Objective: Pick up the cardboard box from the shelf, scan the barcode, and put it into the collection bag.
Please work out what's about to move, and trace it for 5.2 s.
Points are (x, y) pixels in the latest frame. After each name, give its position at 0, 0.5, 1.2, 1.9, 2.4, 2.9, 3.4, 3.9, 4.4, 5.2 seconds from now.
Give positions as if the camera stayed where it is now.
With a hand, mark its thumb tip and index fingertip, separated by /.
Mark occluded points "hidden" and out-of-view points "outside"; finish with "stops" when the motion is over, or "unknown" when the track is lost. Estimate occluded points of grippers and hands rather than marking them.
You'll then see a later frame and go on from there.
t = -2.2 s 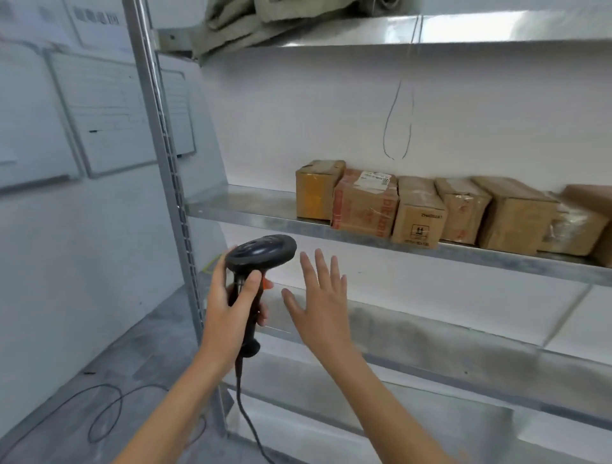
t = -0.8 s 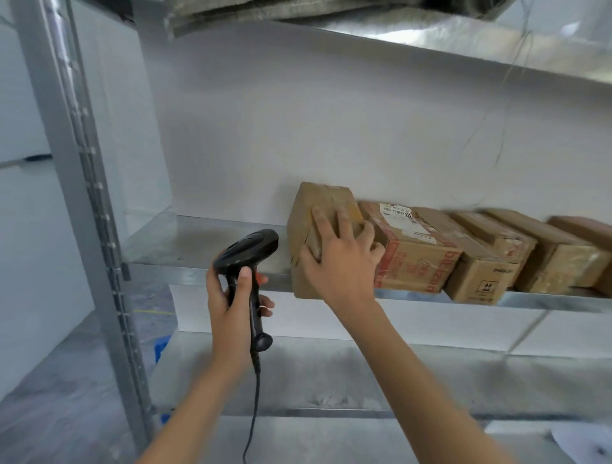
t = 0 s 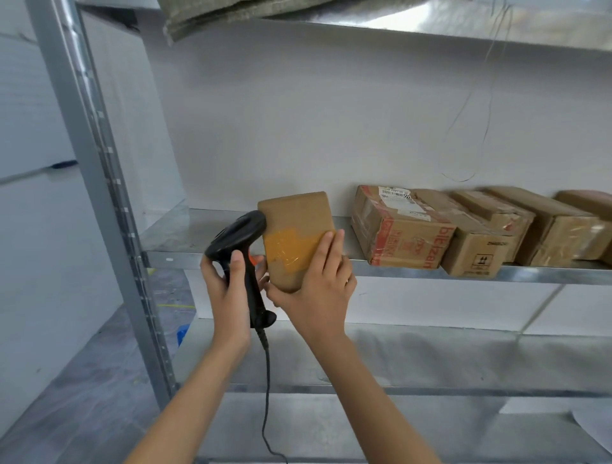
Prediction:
black barcode scanner: (240, 253) (219, 245) (243, 286) (266, 431) outside outside outside outside (240, 440) (249, 418)
cardboard box with yellow tape: (297, 239) (285, 247) (316, 281) (352, 383) (350, 406) (338, 420) (332, 420) (329, 417) (329, 413) (333, 395)
left hand: (238, 249)/(229, 242) (219, 246)/(207, 233) (245, 288)/(226, 268) (272, 453)/(248, 397) outside/(252, 424) outside/(246, 449) outside/(235, 458) outside/(226, 451) (244, 457)/(235, 413) (254, 432)/(241, 393)
right hand: (259, 278)/(323, 242) (284, 281)/(324, 230) (307, 315)/(346, 268) (341, 418)/(381, 373) (337, 443)/(380, 393) (324, 458)/(371, 403) (319, 459)/(365, 403) (316, 458)/(362, 402) (316, 451)/(363, 397) (323, 433)/(366, 383)

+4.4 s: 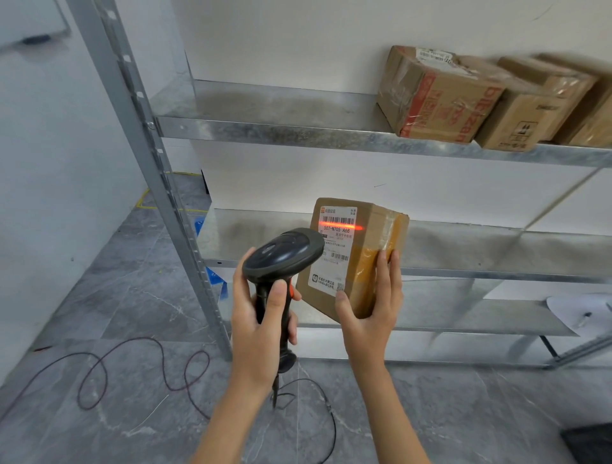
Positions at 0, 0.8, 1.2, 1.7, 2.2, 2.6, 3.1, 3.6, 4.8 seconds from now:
black barcode scanner: (277, 272) (284, 256) (287, 255) (286, 257) (273, 258) (302, 260) (517, 299) outside outside
cardboard box with yellow tape: (354, 258) (360, 241) (364, 238) (365, 239) (365, 238) (390, 251) outside outside outside
left hand: (283, 280)/(269, 255) (290, 263)/(273, 241) (293, 260)/(277, 241) (293, 263)/(278, 241) (278, 267)/(267, 247) (308, 262)/(298, 251) (526, 308)/(511, 282) outside outside
right hand: (340, 289)/(384, 251) (346, 278)/(388, 241) (348, 275)/(390, 238) (347, 275)/(389, 237) (349, 272)/(389, 234) (375, 290)/(416, 256) (600, 357)/outside outside outside

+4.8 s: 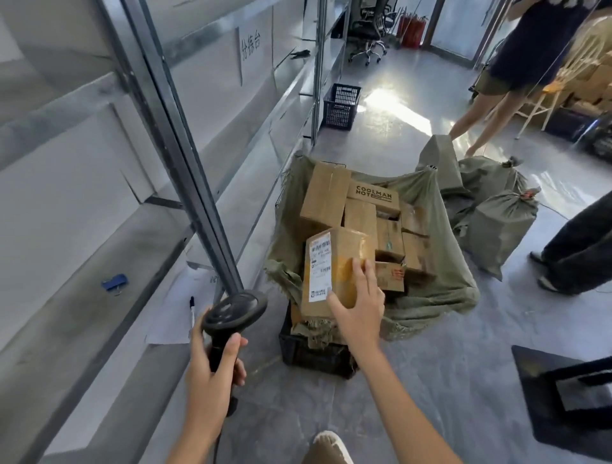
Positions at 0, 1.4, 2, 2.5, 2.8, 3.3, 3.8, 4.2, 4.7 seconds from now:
cardboard box with yellow tape: (338, 273) (328, 261) stops
right hand: (331, 292)/(357, 259) outside unknown

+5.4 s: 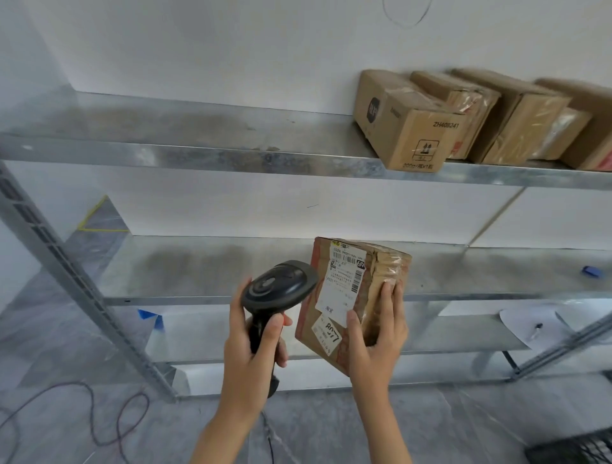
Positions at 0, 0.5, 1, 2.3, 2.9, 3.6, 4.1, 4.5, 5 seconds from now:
black barcode scanner: (274, 300) (274, 300) (335, 291) outside outside outside outside outside (596, 339)
cardboard box with red print and white labels: (352, 301) (349, 300) (403, 321) outside outside outside outside outside hidden
left hand: (282, 317)/(259, 277) (282, 314)/(260, 276) (341, 302)/(327, 271) outside outside outside outside outside outside/(566, 318)
right hand: (351, 313)/(390, 281) (348, 308)/(386, 277) (411, 323)/(451, 299) outside outside outside outside outside (605, 350)/outside

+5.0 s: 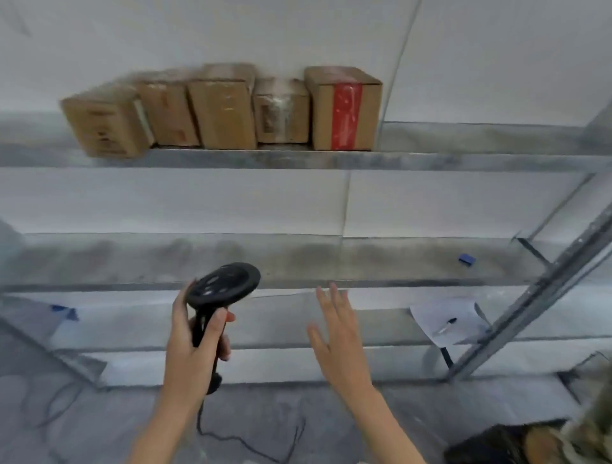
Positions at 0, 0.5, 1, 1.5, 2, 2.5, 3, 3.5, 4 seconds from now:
black barcode scanner: (217, 298) outside (16, 106) outside outside outside outside outside (34, 302)
long narrow cardboard box: (107, 121) (107, 121) (107, 121) (109, 96) (18, 104) outside outside (47, 278) (129, 272)
left hand: (222, 311)/(204, 281) outside (11, 102)/(5, 93) outside outside outside outside outside (29, 308)/(36, 286)
right hand: (308, 319)/(319, 284) (122, 244)/(131, 201) (73, 120)/(108, 73) (72, 123)/(115, 89) (13, 153)/(6, 101) outside outside (9, 307)/(73, 266) (90, 307)/(138, 269)

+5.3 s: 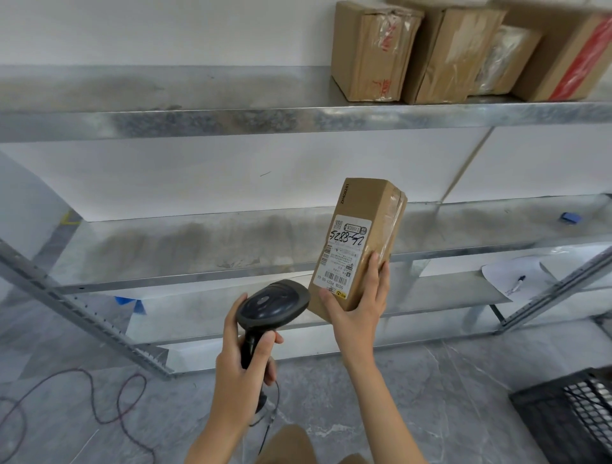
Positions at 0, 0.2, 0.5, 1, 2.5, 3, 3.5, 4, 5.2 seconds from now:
black barcode scanner: (268, 318) (269, 280) (317, 232) (564, 267) outside outside outside outside (450, 47)
long narrow cardboard box: (357, 249) (356, 230) (405, 215) outside outside outside outside outside hidden
left hand: (274, 335)/(252, 291) (273, 293)/(256, 255) (318, 242)/(311, 212) (576, 280)/(558, 257) outside outside outside outside (487, 40)/(413, 29)
right hand: (321, 291)/(374, 252) (329, 271)/(384, 237) (371, 263)/(437, 239) (611, 335)/outside outside outside outside outside (480, 79)/outside

